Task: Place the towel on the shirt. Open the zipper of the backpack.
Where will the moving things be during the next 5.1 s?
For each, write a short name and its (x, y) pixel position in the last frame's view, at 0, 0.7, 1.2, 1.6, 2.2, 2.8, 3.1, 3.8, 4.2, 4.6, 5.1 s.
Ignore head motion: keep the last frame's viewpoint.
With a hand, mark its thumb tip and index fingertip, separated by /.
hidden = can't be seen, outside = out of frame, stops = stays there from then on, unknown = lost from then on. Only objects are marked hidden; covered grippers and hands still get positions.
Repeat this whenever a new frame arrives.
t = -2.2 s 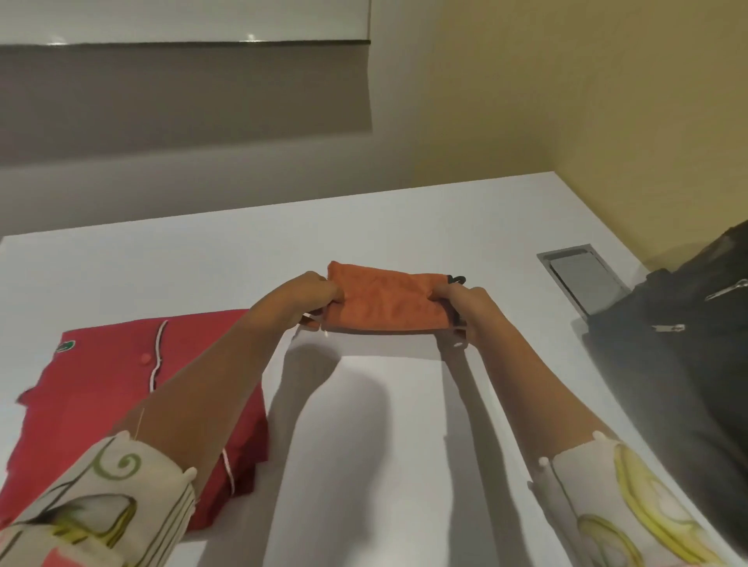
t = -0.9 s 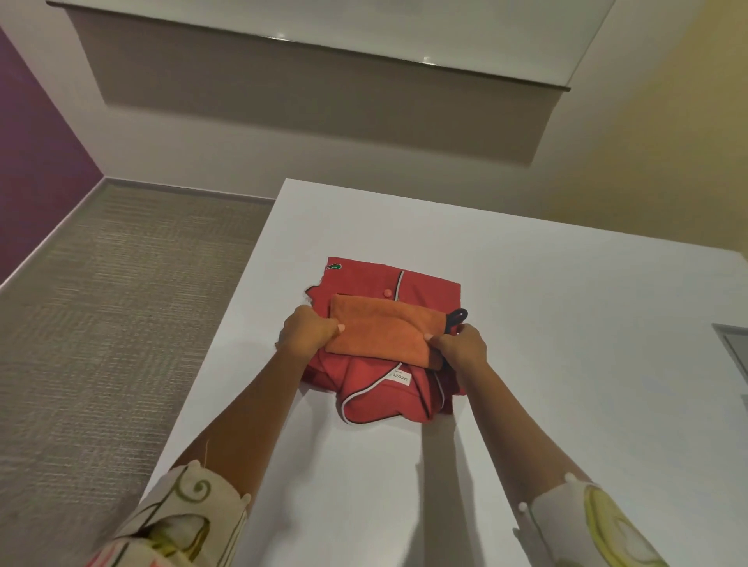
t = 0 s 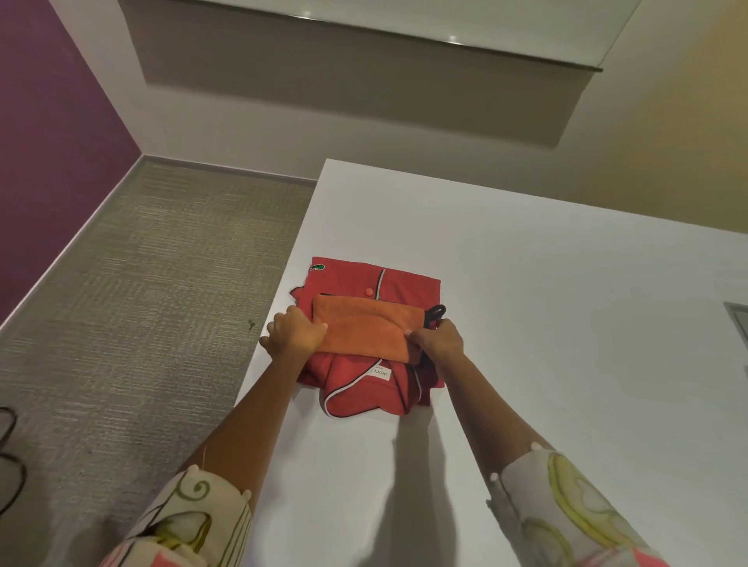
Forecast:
orange folded towel: (367, 329) (400, 327) stops
black backpack: outside outside outside outside outside outside outside outside (690, 481) (647, 506) (611, 470)
left hand: (323, 322)/(293, 311) (527, 332)/(485, 283) outside outside outside outside outside outside outside outside (717, 469)/(668, 442)
right hand: (408, 330)/(427, 326) (561, 349)/(590, 333) outside outside outside outside outside outside outside outside outside

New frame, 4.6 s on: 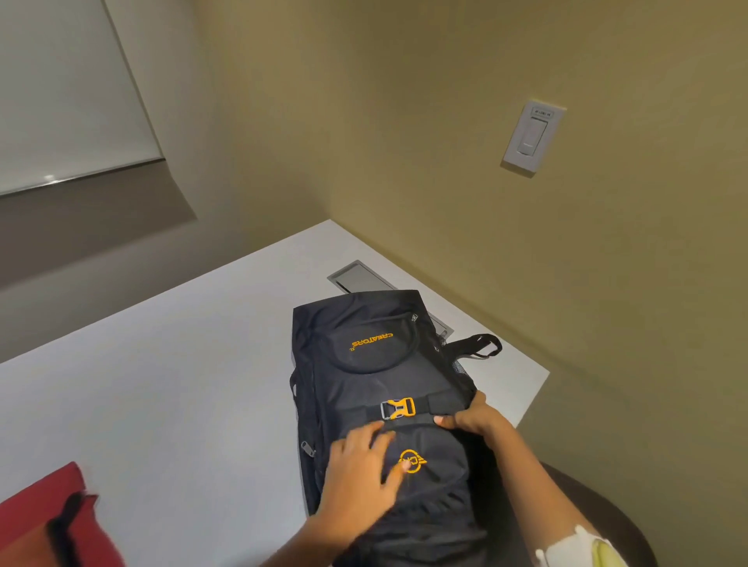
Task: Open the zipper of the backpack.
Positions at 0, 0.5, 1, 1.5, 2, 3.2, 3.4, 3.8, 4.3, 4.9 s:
black backpack: (392, 427) (369, 420) (293, 393) (264, 377) (263, 377) (258, 371) (257, 371) (257, 373) (256, 375) (249, 380)
left hand: (397, 462)/(381, 438) (325, 420)/(305, 424) (249, 395)/(227, 391) (342, 339)/(314, 346) (349, 358)/(325, 355) (346, 399)/(345, 408) (344, 398)/(346, 411) (333, 399)/(332, 424) (284, 438)/(282, 469) (292, 442)/(284, 472)
right hand: (429, 422)/(470, 401) (411, 415)/(433, 395) (333, 375)/(355, 359) (343, 328)/(335, 333) (344, 344)/(341, 339) (357, 400)/(350, 403) (347, 385)/(347, 393) (336, 394)/(342, 392) (334, 388)/(342, 389) (309, 441)/(304, 434)

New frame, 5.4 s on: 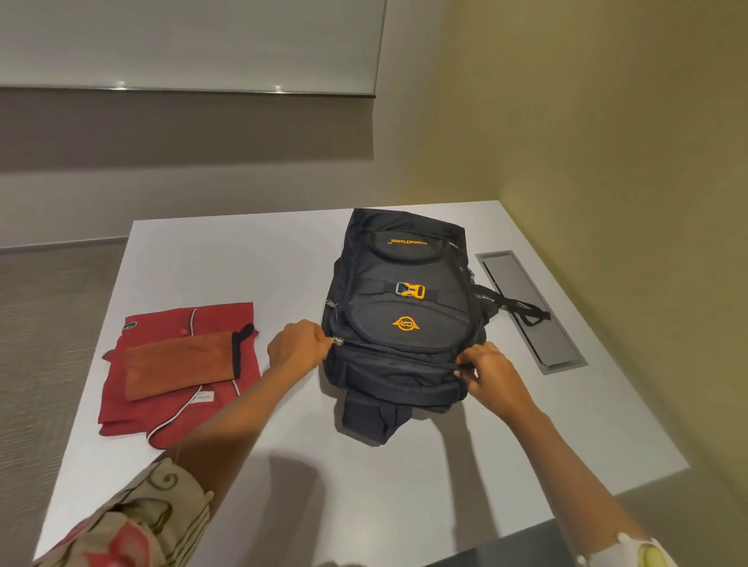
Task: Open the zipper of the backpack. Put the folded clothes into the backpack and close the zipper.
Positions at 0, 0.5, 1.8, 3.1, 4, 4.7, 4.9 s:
orange folded towel: (181, 365) (181, 365) (181, 365) (178, 363) (180, 353) (342, 282) hidden
red folded shirt: (178, 397) (178, 397) (178, 397) (186, 392) (192, 383) (332, 341) (409, 321)
left hand: (333, 339)/(325, 352) (332, 344)/(325, 352) (317, 300)/(315, 298) (137, 358)/(112, 367) (150, 328)/(129, 353) (336, 314)/(320, 276) (402, 323)/(395, 283)
right hand: (460, 375)/(458, 369) (354, 345)/(358, 343) (366, 341)/(363, 343) (191, 352)/(255, 325) (217, 347)/(209, 338) (300, 259)/(344, 284) (385, 268)/(420, 280)

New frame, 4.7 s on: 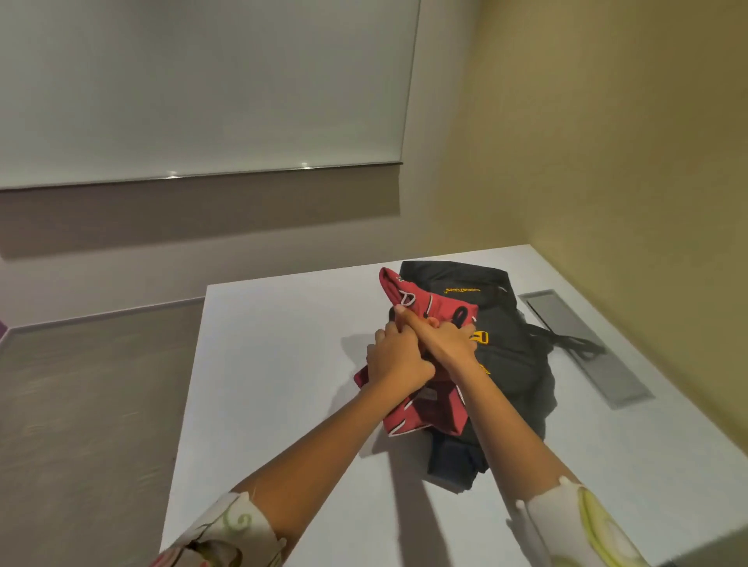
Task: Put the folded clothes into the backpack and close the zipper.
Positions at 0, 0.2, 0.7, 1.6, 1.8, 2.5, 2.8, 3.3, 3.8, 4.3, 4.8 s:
orange folded towel: (432, 325) hidden hidden (623, 425) (606, 437) (536, 436) (489, 356) (463, 349) (459, 347) (471, 348) (457, 350)
red folded shirt: (427, 380) (500, 358) (614, 390) (621, 415) (612, 411) (536, 417) (492, 356) (464, 348) (463, 362) (483, 362) (470, 392)
black backpack: (491, 357) (491, 357) (464, 353) (465, 355) (460, 356) (469, 354) (472, 342) (476, 337) (479, 345) stops
left hand: (429, 354)/(409, 321) (494, 359)/(478, 323) (488, 395)/(494, 389) (493, 366)/(489, 367) (499, 327)/(496, 329) (507, 264)/(500, 269) (503, 239)/(499, 244) (497, 224)/(494, 228) (498, 235)/(495, 241) (499, 238)/(497, 243) (505, 261)/(502, 265)
right hand: (400, 307)/(427, 327) (470, 310)/(496, 320) (587, 347)/(611, 357) (572, 386)/(626, 333) (561, 380)/(614, 327) (496, 385)/(525, 341) (474, 321)/(494, 299) (458, 310)/(485, 315) (483, 340)/(503, 326) (424, 344)/(430, 335) (463, 354)/(467, 337)

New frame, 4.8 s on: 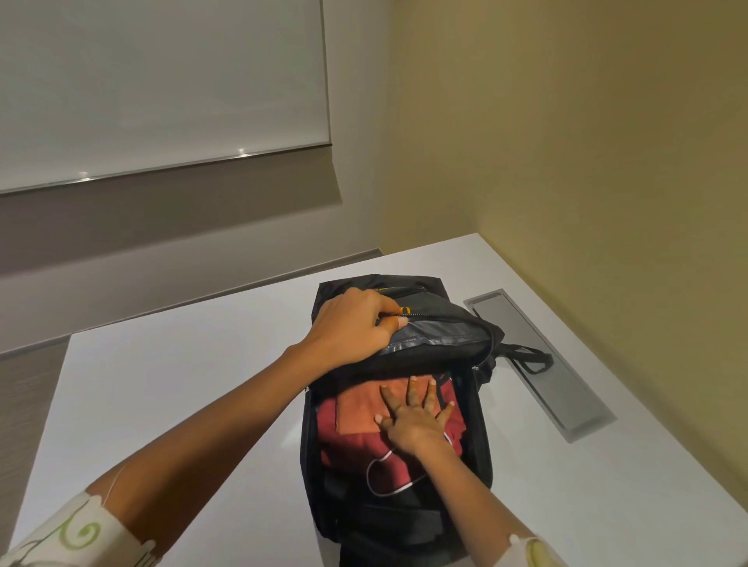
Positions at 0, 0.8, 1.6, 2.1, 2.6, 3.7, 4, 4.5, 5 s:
black backpack: (397, 403) (384, 425) (387, 408) (388, 402) (385, 410) (384, 432) (387, 436) (387, 424) (383, 426)
left hand: (404, 311)/(404, 312) (408, 459)/(412, 440) (297, 426)/(302, 404) (303, 402)/(303, 387) (298, 425)/(294, 410) (296, 495)/(303, 491) (296, 508)/(303, 499) (312, 463)/(312, 474) (311, 464)/(312, 481)
right hand: (380, 413)/(388, 384) (429, 394)/(435, 369) (369, 444)/(390, 410) (368, 427)/(384, 408) (358, 471)/(383, 427) (302, 489)/(322, 486) (305, 489)/(311, 494) (319, 477)/(325, 473) (402, 512)/(422, 528)

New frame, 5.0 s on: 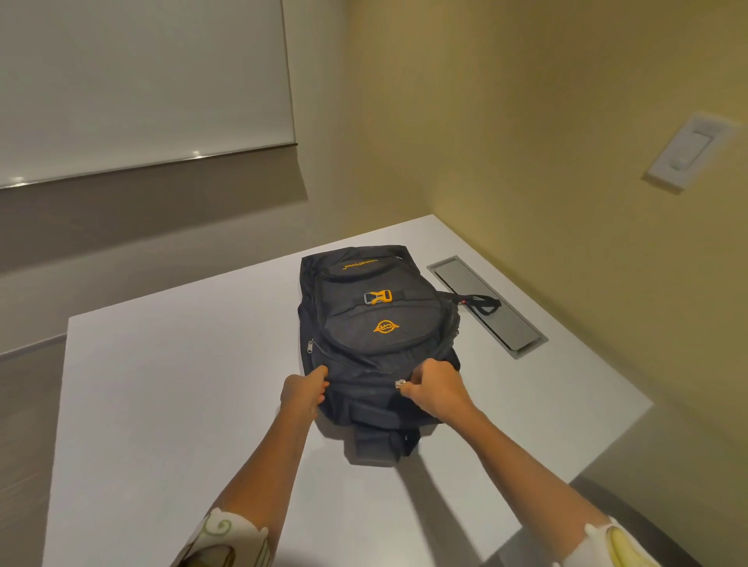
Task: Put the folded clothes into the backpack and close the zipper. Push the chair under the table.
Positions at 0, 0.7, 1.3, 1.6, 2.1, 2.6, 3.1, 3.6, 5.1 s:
black backpack: (378, 333) (387, 337) (397, 335) (403, 333) (401, 331) (395, 331) (402, 328) (386, 337) (377, 331)
left hand: (324, 371)/(325, 387) (414, 377)/(407, 370) (464, 365)/(451, 349) (462, 347)/(458, 340) (454, 350)/(441, 345) (456, 349)/(443, 346) (431, 376)/(412, 369) (399, 388)/(393, 377) (329, 292)/(314, 327)
right hand: (399, 383)/(413, 393) (438, 377)/(441, 385) (478, 353)/(477, 353) (481, 349)/(479, 351) (475, 322)/(476, 322) (470, 318)/(470, 321) (469, 349)/(468, 354) (451, 367)/(455, 384) (409, 285)/(415, 304)

